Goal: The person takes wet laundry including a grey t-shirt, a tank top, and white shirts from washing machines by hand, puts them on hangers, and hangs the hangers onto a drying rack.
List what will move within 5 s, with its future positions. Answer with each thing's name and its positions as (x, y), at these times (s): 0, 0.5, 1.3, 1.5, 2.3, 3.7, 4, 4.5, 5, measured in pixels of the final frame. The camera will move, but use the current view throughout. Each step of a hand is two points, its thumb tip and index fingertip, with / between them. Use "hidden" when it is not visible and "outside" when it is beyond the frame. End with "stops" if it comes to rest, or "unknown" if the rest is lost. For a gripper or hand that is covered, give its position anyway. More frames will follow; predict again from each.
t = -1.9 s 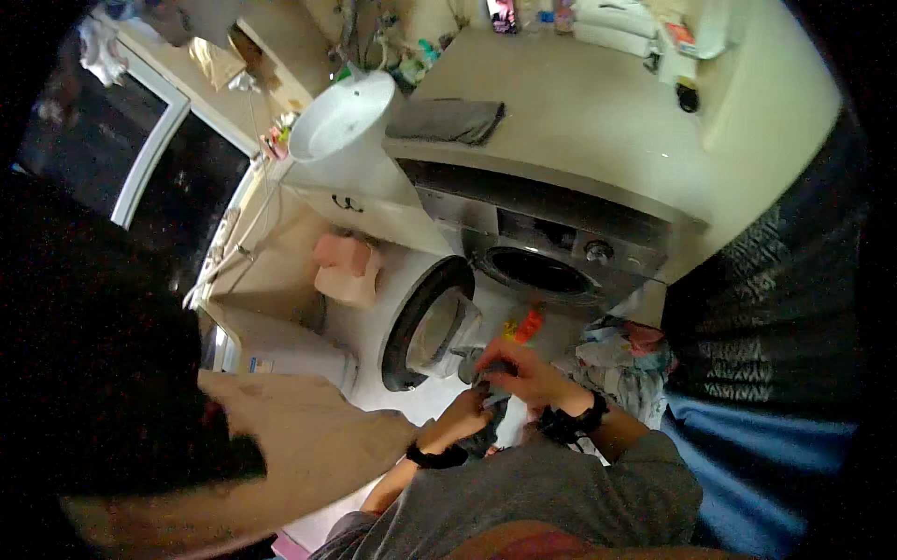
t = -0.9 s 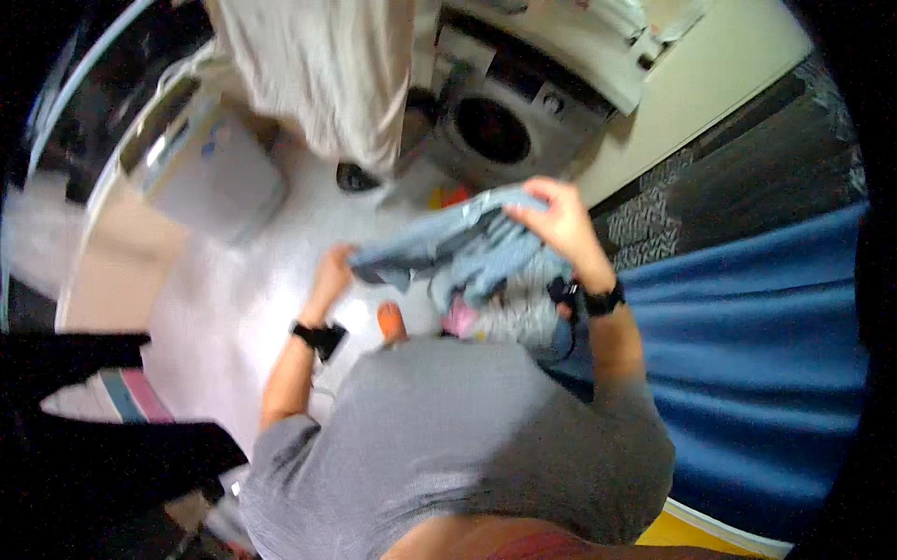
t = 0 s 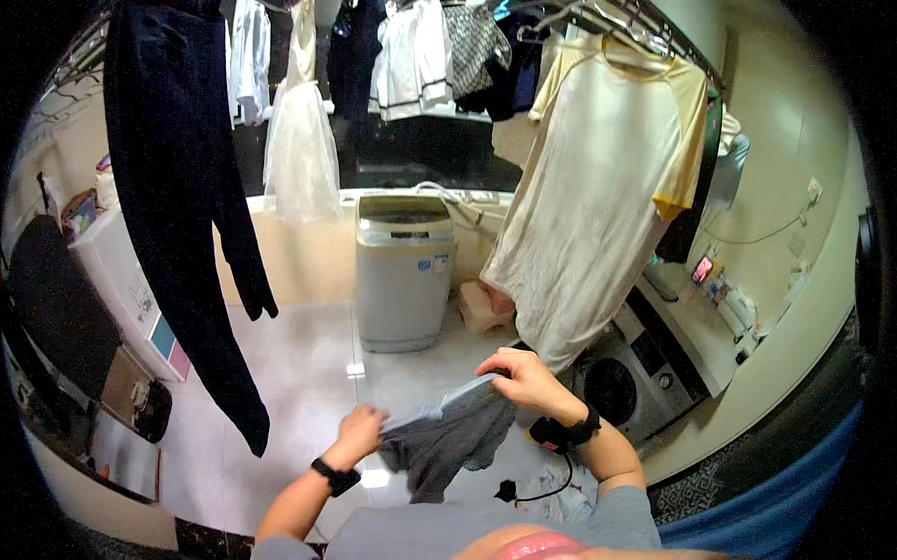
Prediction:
grey-blue t-shirt: (446, 437) (316, 461) (313, 492) (332, 487) (401, 377) (391, 334) (425, 296) (496, 351) (470, 386)
metal clothes hanger: (582, 25) (611, 56) (577, 43) (571, 91) (484, 404) (460, 372) (489, 352) (513, 357) (491, 329)
left hand: (380, 431)/(385, 418) (298, 435)/(298, 434) (286, 468)/(289, 456) (290, 457)/(294, 451) (407, 324)/(402, 320) (404, 347)/(407, 339) (443, 381)/(448, 374) (468, 428)/(471, 424) (470, 392)/(466, 388)
right hand: (496, 382)/(484, 373) (644, 102)/(660, 76) (587, 32)/(583, 34) (556, 56)/(553, 50) (497, 415)/(486, 412) (461, 361)/(452, 353) (491, 339)/(486, 323) (531, 305)/(536, 297) (480, 321)/(476, 319)

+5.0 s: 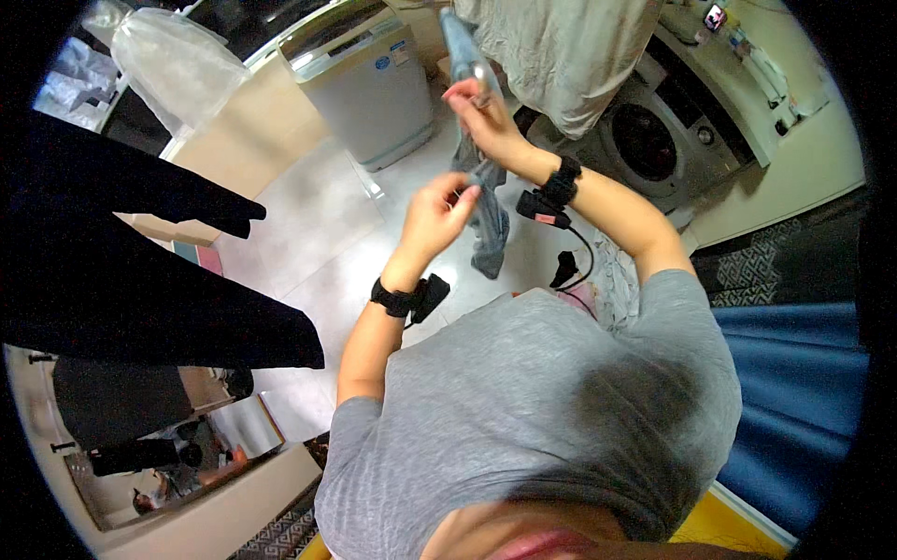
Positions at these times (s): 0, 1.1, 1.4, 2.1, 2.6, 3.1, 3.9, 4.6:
grey-blue t-shirt: (481, 175) (477, 203) (513, 163) (716, 93) hidden hidden outside outside
metal clothes hanger: (474, 105) (476, 97) (497, 55) hidden hidden hidden hidden hidden
left hand: (480, 195)/(474, 190) (401, 155)/(380, 138) (368, 152)/(334, 150) (351, 35)/(283, 31) (477, 165)/(437, 144) (452, 141)/(416, 124) (529, 158)/(526, 153) (530, 191)/(525, 191)
right hand: (455, 100)/(449, 100) (569, 115)/(565, 103) (615, 80)/(602, 63) (805, 104)/(800, 73) unknown

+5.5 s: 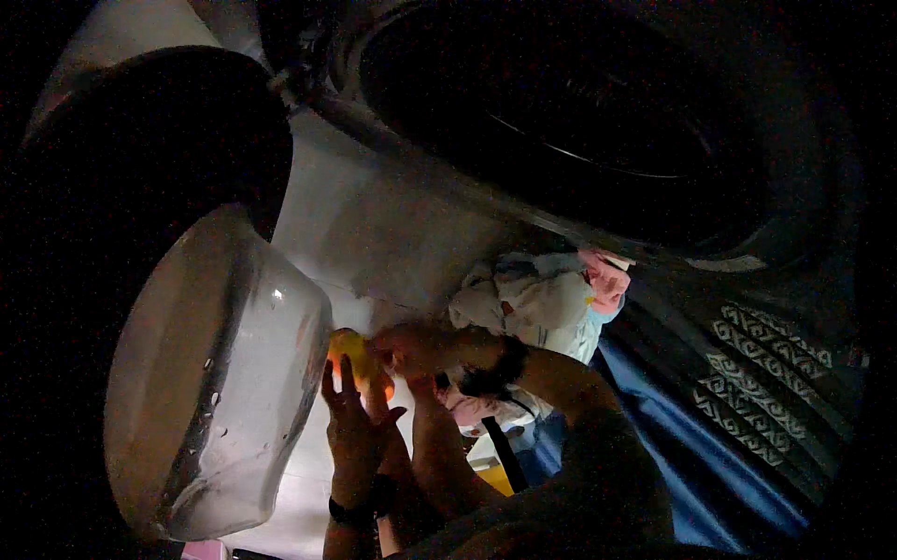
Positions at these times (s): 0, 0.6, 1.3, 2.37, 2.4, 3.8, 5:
yellow sock: (346, 350) (333, 396) (322, 437) hidden hidden hidden hidden
orange sock: (371, 378) (351, 425) (350, 473) hidden hidden hidden hidden
left hand: (399, 408)/(347, 360) (354, 427)/(345, 413) (337, 462)/(340, 461) unknown
right hand: (381, 347)/(366, 320) (531, 65)/(538, 50) (542, 84)/(548, 76) unknown

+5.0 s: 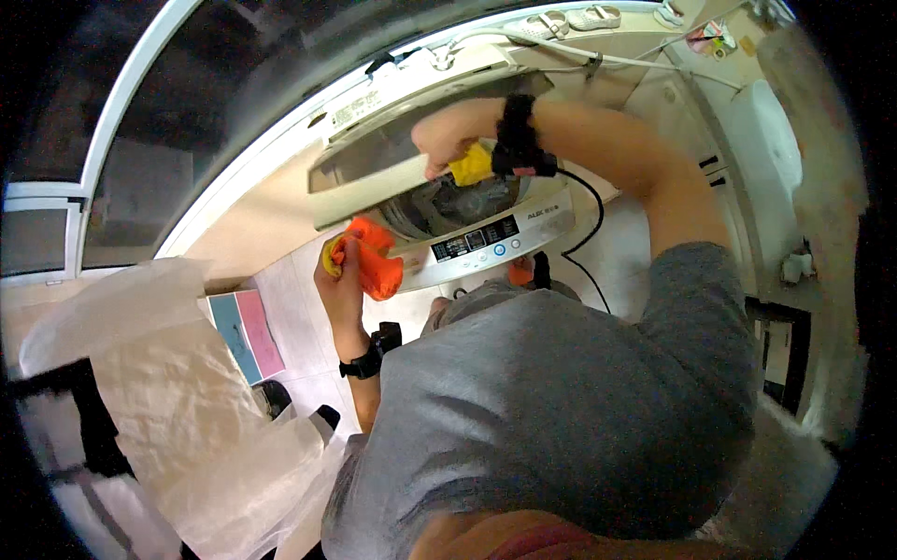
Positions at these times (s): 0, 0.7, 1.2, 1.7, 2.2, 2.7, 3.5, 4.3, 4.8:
yellow sock: (471, 165) (452, 131) (470, 34) (434, 34) (449, 30) (463, 27) stops
orange sock: (371, 238) (373, 193) (358, 210) (337, 218) (439, 61) (413, 62) (417, 51) stops
yellow sock: (332, 256) (314, 230) (325, 249) (317, 251) (334, 224) (304, 239) (321, 188) (372, 70) (357, 76)
orange sock: (378, 274) (354, 246) (356, 255) (347, 255) (361, 231) (338, 241) (377, 199) (326, 226) (325, 225)
top-loading washing machine lid: (399, 161) (398, 115) (378, 77) (378, 89) stops
left hand: (353, 240)/(355, 234) (334, 211)/(335, 204) (331, 224)/(335, 220) (324, 230)/(322, 221) (338, 206)/(335, 193) (308, 217)/(311, 207) (305, 193)/(311, 188) (282, 221)/(293, 208) (279, 219)/(289, 209)
right hand: (441, 179)/(448, 158) (426, 115)/(427, 107) (407, 3)/outside (384, 2)/outside (387, 32)/(384, 33) (364, 96)/(355, 80) (346, 173)/(355, 174) (361, 67)/(365, 69) (345, 89)/(332, 64)

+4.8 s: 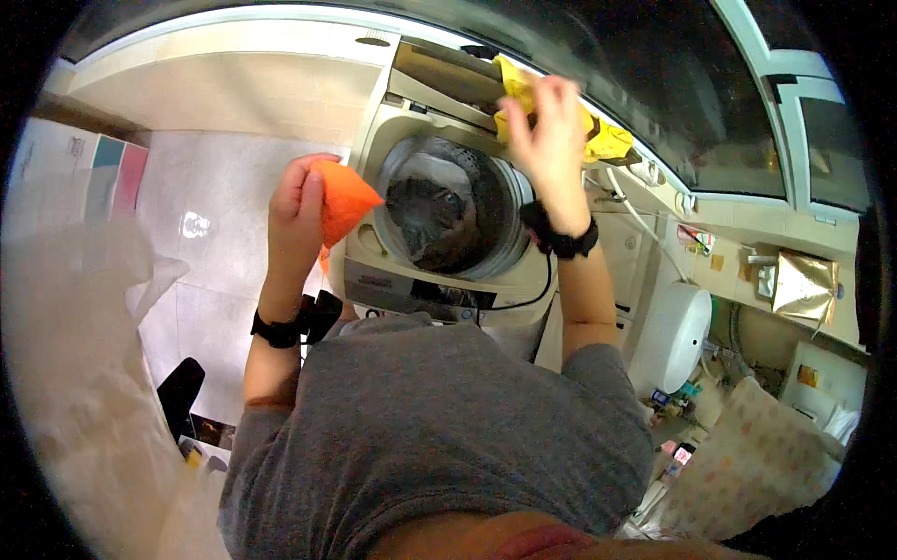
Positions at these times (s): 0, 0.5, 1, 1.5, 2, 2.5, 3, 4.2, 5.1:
yellow sock: (513, 92) (522, 109) stops
orange sock: (343, 200) (459, 75) stops
beige tank top: (432, 210) (432, 210) (432, 210) (426, 219) (438, 229) (446, 251) (442, 382) outside outside
left hand: (315, 170)/(332, 162) (358, 192)/(322, 147) (307, 198)/(290, 168) (292, 253)/(270, 229) (332, 235)/(326, 214) (427, 240)/(412, 189) (434, 379)/(457, 371) (281, 552)/(324, 545) unknown
right hand: (509, 105)/(529, 73) (475, 39)/(470, 27) (433, 139)/(430, 122) (445, 240)/(451, 236) (441, 240)/(442, 230) (507, 272)/(479, 225) (484, 350)/(484, 341) (483, 554)/(518, 536) unknown

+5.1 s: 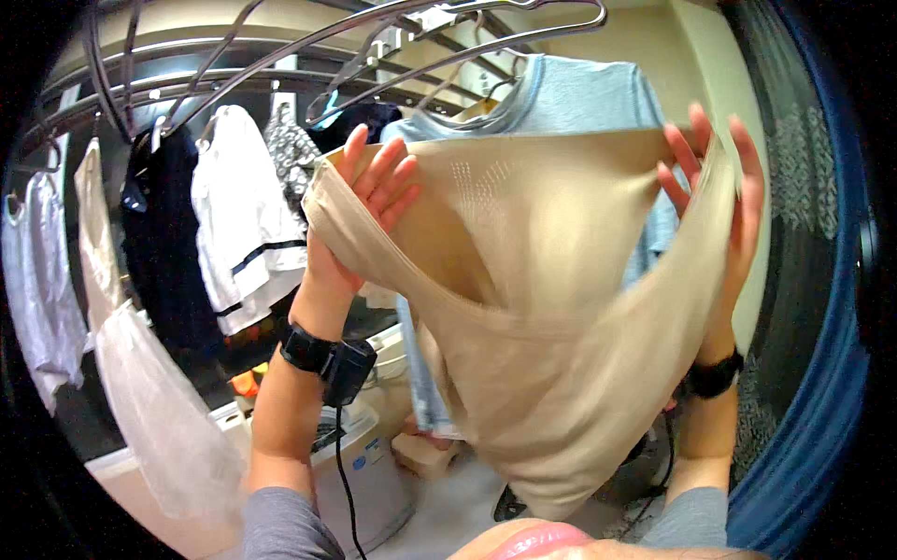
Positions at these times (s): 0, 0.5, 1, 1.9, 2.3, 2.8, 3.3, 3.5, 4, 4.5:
beige tank top: (540, 308) (562, 264) (419, 238) (425, 406) (433, 426) (473, 391) (467, 179) (452, 175) (445, 212) hidden
metal clothes hanger: (462, 42) (446, 50) (412, 66) (469, 310) (471, 334) (475, 284) (484, 60) (469, 55) hidden hidden
left hand: (332, 166)/(371, 132) (340, 181)/(378, 146) (271, 225)/(309, 200) (336, 316)/(355, 313) (376, 350)/(377, 338) (339, 350)/(322, 330) (349, 423)/(328, 398) (343, 432)/(323, 409) (359, 437)/(344, 416) (343, 446)/(337, 433)
right hand: (738, 177)/(728, 118) (557, 7)/(550, 3) (465, 71)/(452, 55) (574, 352)/(561, 341) (583, 349)/(570, 337) (598, 280)/(583, 268) (589, 84)/(583, 76) (565, 74)/(560, 66) (564, 74)/(552, 53) (455, 398)/(442, 373)

